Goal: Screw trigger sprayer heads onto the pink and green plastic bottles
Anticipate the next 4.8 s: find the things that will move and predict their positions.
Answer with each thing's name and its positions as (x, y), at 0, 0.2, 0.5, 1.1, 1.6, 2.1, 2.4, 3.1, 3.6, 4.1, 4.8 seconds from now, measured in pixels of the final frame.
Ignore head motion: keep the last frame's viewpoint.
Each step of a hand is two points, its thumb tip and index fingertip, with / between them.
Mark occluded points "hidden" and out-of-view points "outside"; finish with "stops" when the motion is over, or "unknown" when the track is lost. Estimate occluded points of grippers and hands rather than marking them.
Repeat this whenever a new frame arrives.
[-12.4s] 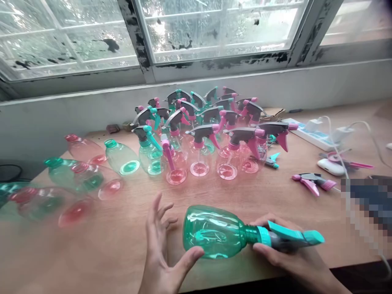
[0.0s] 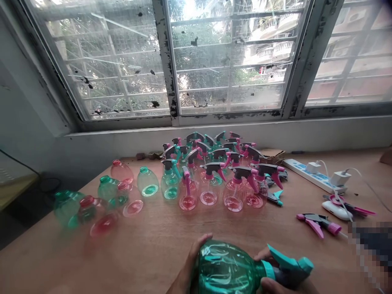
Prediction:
teal and grey trigger sprayer head: hidden hidden (288, 276) (287, 272) (289, 272) (288, 273) (290, 265) (290, 263) (289, 261) (292, 262) (292, 263)
left hand: (204, 273)/(207, 235) (204, 258)/(199, 226) outside/(201, 230) outside/(200, 230) outside/(200, 227) (206, 277)/(201, 227) outside/(202, 230) outside/(204, 233) outside/(207, 233) outside/(203, 230) outside/(207, 234)

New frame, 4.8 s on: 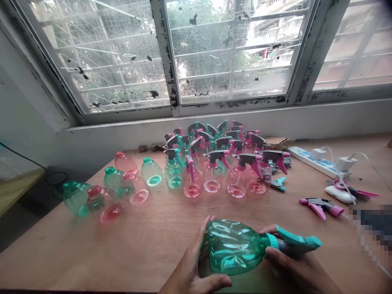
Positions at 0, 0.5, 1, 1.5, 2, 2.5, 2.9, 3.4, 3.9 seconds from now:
left hand: (229, 285)/(210, 218) (228, 278)/(208, 215) (230, 276)/(207, 214) (226, 270)/(206, 215) (227, 272)/(205, 214) (226, 269)/(210, 217) outside/(212, 220) (229, 282)/(211, 218) (226, 272)/(209, 217)
right hand: (268, 244)/(261, 237) (268, 244)/(261, 236) (269, 246)/(264, 245) (269, 242)/(264, 240) (267, 246)/(261, 238) (267, 245)/(262, 240) (270, 247)/(265, 239) stops

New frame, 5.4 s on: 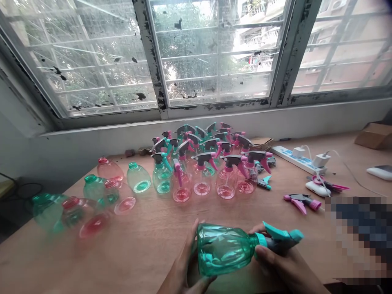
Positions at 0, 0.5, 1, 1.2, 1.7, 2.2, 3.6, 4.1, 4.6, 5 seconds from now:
teal and grey trigger sprayer head: (279, 239) (280, 243) (281, 244) stops
left hand: (213, 276)/(196, 220) (215, 284)/(196, 221) (214, 289)/(198, 223) (213, 293)/(195, 222) (213, 286)/(192, 220) (212, 291)/(196, 222) outside/(200, 223) (213, 291)/(200, 225) (206, 269)/(198, 223) (212, 291)/(198, 225)
right hand: (257, 244)/(250, 236) (255, 248)/(250, 238) (255, 250)/(251, 237) stops

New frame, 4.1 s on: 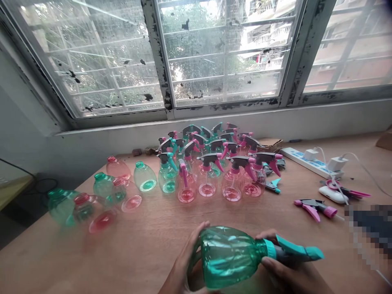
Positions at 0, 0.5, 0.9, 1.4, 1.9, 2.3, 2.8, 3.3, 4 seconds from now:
left hand: outside/(205, 226) (211, 272)/(203, 224) outside/(203, 225) (221, 280)/(201, 220) (216, 275)/(201, 222) (219, 293)/(203, 226) (219, 292)/(202, 225) (225, 289)/(199, 219) (218, 277)/(202, 221)

